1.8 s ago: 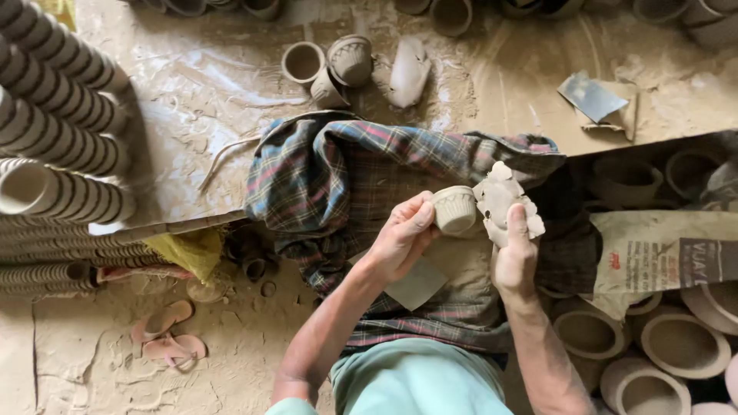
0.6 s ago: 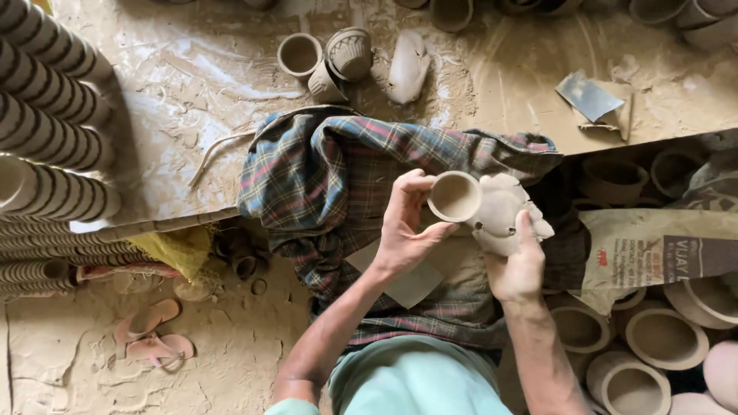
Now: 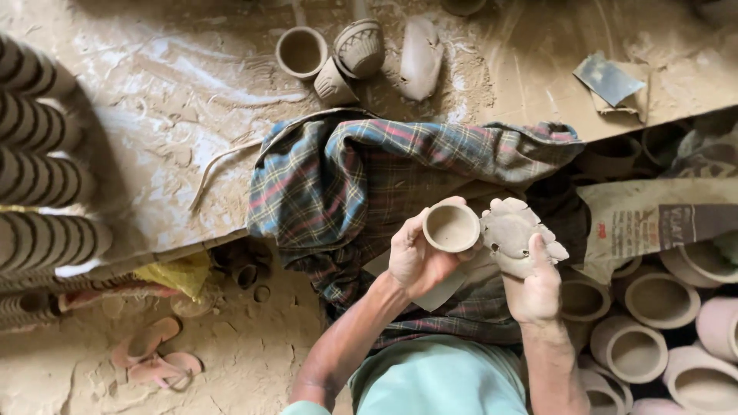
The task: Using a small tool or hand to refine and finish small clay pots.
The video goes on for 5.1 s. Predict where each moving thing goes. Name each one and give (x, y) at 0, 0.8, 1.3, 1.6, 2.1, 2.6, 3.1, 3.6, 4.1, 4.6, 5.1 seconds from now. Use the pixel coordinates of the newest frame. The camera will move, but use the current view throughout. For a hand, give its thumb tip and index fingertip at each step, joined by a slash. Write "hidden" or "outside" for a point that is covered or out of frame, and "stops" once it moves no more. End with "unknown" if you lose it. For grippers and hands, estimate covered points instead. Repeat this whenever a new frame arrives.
small ribbed clay cup: (451, 227) (458, 229) (452, 229) (447, 224) (463, 208) (476, 213) (471, 223) (524, 236) (516, 236) (523, 243) (536, 232)
worn clay-coated sanding pad: (515, 236) (509, 231) (505, 230) (499, 222) (504, 218) (521, 236) (547, 230) (549, 241) (537, 241) (547, 233) (558, 226)
left hand: (426, 208)/(464, 203) (475, 255)/(450, 209) (465, 255)/(448, 203) (442, 242)/(447, 207) (449, 212)/(465, 196) (455, 211)/(472, 206) (468, 230)/(474, 206) (529, 258)/(517, 210) (517, 230)/(502, 216) (522, 254)/(513, 219) (539, 252)/(532, 214)
right hand: (540, 235)/(510, 203) (534, 229)/(510, 193) (525, 228)/(504, 192) (524, 217)/(495, 195) (562, 205)/(508, 192) (481, 243)/(524, 219) (562, 187)/(552, 213) (527, 198)/(528, 215) (537, 195)/(521, 213) (547, 196)/(520, 208) (533, 179)/(537, 197)

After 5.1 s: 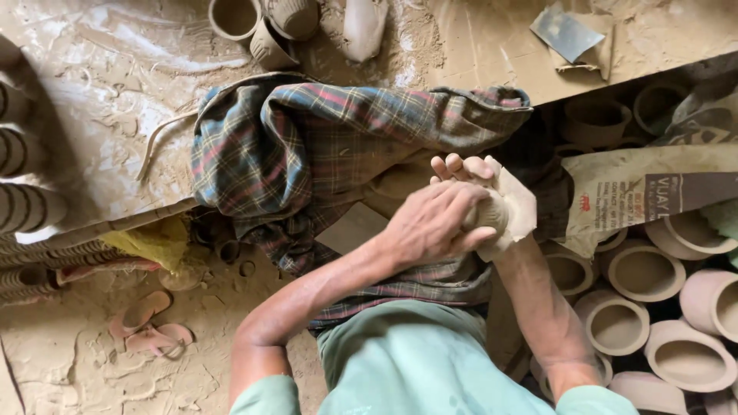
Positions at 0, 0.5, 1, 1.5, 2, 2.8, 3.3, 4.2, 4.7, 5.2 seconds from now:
small ribbed clay cup: (488, 214) (491, 223) (487, 230) (484, 230) (484, 232) (477, 227) (475, 225) (477, 216) (476, 222) (469, 216)
worn clay-coated sanding pad: (514, 207) (511, 232) (505, 229) (506, 235) (502, 231) (481, 243) (497, 225) (499, 213) (480, 234) (497, 219)
left hand: (491, 236)/(485, 196) (485, 238)/(480, 195) (479, 253)/(487, 193) (478, 254)/(479, 197) (478, 251)/(483, 202) (471, 231)/(468, 234) (450, 229)/(477, 200) (441, 207)/(474, 195) (472, 212)/(467, 219) (398, 211)/(445, 166)
right hand: (492, 157)/(491, 177) (527, 163)/(500, 188) (506, 197)/(481, 196) (513, 170)/(478, 201) (506, 194)/(478, 202) (456, 229)/(473, 217) (482, 160)/(477, 186) (478, 155)/(476, 177) (503, 204)/(481, 199) (491, 148)/(465, 166)

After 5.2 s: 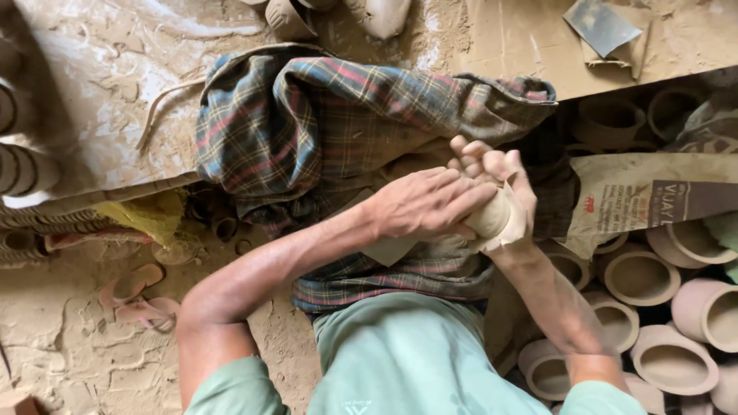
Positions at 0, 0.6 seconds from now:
left hand: (416, 201)/(469, 159) (486, 217)/(501, 184)
right hand: (512, 146)/(485, 161) (521, 154)/(493, 177)

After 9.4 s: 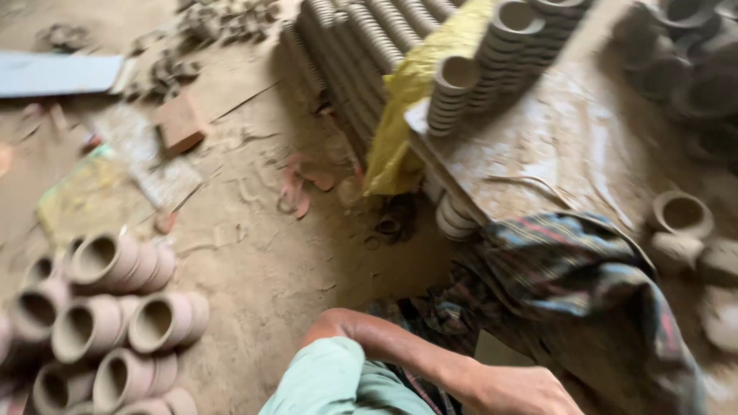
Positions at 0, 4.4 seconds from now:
right hand: (575, 406)/(602, 405) outside

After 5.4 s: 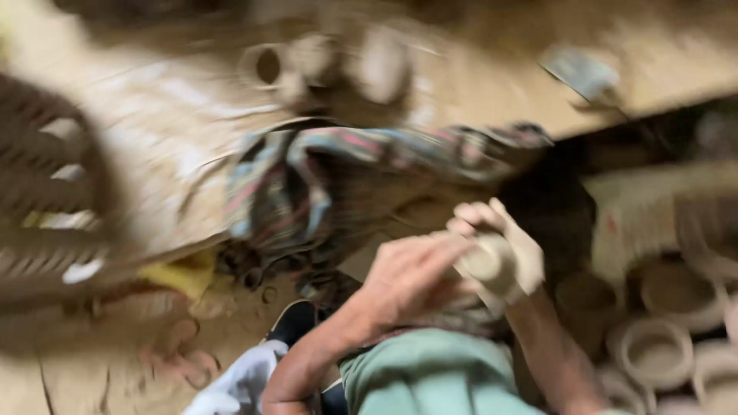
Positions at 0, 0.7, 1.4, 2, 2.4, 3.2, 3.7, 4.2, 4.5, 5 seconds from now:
small ribbed clay cup: (484, 261) (522, 266) (555, 271) (561, 269) (526, 241) (552, 267) (568, 283) (570, 276) (571, 271) (582, 283)
worn clay-coated sanding pad: (521, 261) (550, 273) (575, 275) (588, 269) (583, 278) (550, 293) (596, 282) (593, 286) (594, 280) (598, 281)
left hand: (480, 299)/(479, 250) (541, 248)/(532, 239) (556, 271)/(559, 250) (559, 255)/(564, 246) (526, 202)/(539, 225) (563, 260)/(565, 244) (573, 284)/(577, 258) (577, 261)/(571, 249) (561, 291)/(575, 249) (574, 294)/(587, 255)
right hand: (498, 201)/(495, 226) (594, 237)/(552, 236) (591, 211)/(562, 228) (610, 207)/(581, 221) (601, 220)/(587, 235) (605, 248)/(587, 255) (643, 256)/(601, 251) (621, 271)/(589, 259) (599, 217)/(585, 238) (592, 223)/(584, 244)

